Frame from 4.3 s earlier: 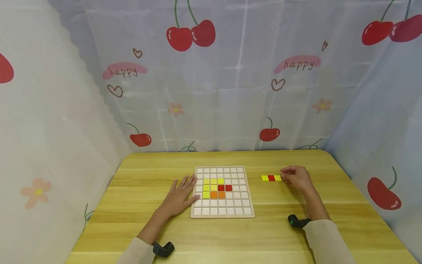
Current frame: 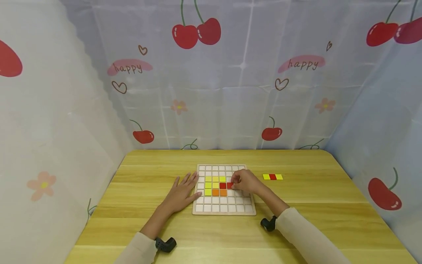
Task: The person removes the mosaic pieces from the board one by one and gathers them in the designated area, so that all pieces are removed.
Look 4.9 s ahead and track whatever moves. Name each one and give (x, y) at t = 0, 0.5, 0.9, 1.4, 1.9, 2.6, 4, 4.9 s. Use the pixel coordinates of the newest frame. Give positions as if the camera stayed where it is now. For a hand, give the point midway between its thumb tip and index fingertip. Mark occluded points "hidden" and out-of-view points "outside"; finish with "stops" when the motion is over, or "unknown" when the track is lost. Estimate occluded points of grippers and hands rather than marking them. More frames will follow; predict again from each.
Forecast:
red square mosaic tile: (230, 186) (230, 186) (230, 186) (232, 186) (237, 180) (248, 175) (272, 167) (284, 170)
right hand: (234, 186) (233, 185) (234, 185) (235, 184) (240, 180) (252, 173) (276, 165) (288, 168)

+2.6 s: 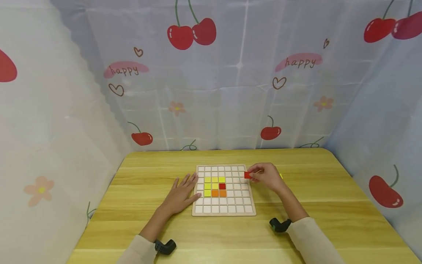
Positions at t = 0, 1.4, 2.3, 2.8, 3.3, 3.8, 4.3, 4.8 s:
red square mosaic tile: (247, 175) (272, 166) (283, 169) (286, 174) stops
right hand: (251, 173) (275, 164) (287, 167) (290, 171) (289, 173) (289, 173) (288, 168) (278, 165)

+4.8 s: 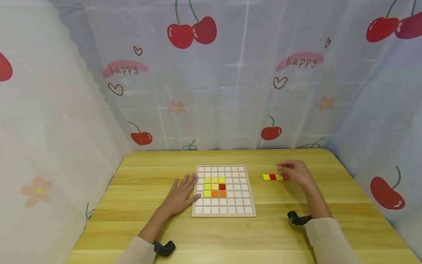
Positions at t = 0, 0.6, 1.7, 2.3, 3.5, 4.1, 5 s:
right hand: (279, 166) (265, 168) (242, 180) (234, 181) (225, 181) (225, 179) (227, 177)

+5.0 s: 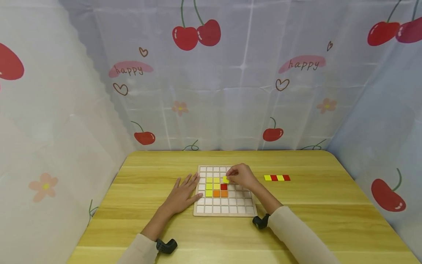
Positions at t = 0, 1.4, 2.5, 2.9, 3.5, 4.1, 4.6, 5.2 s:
yellow square mosaic tile: (226, 180) (246, 175) (272, 165) (282, 166) (293, 172) (294, 176) stops
right hand: (229, 177) (249, 172) (276, 163) (286, 163) (297, 169) (299, 173) stops

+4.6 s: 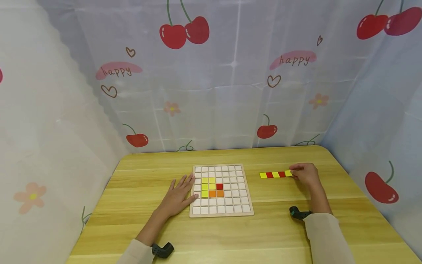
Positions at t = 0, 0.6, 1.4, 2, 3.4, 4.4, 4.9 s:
right hand: (293, 170) (292, 169) (279, 161) (264, 162) (227, 184) (224, 186) (223, 185)

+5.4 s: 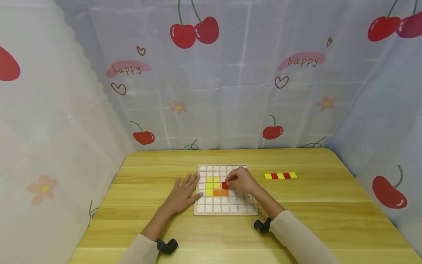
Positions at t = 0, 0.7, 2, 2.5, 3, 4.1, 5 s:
red square mosaic tile: (226, 186) (239, 182) (268, 175) (272, 178) (272, 182) (269, 183) hidden
right hand: (228, 184) (242, 181) (272, 173) (276, 176) (275, 179) (275, 177) (254, 177)

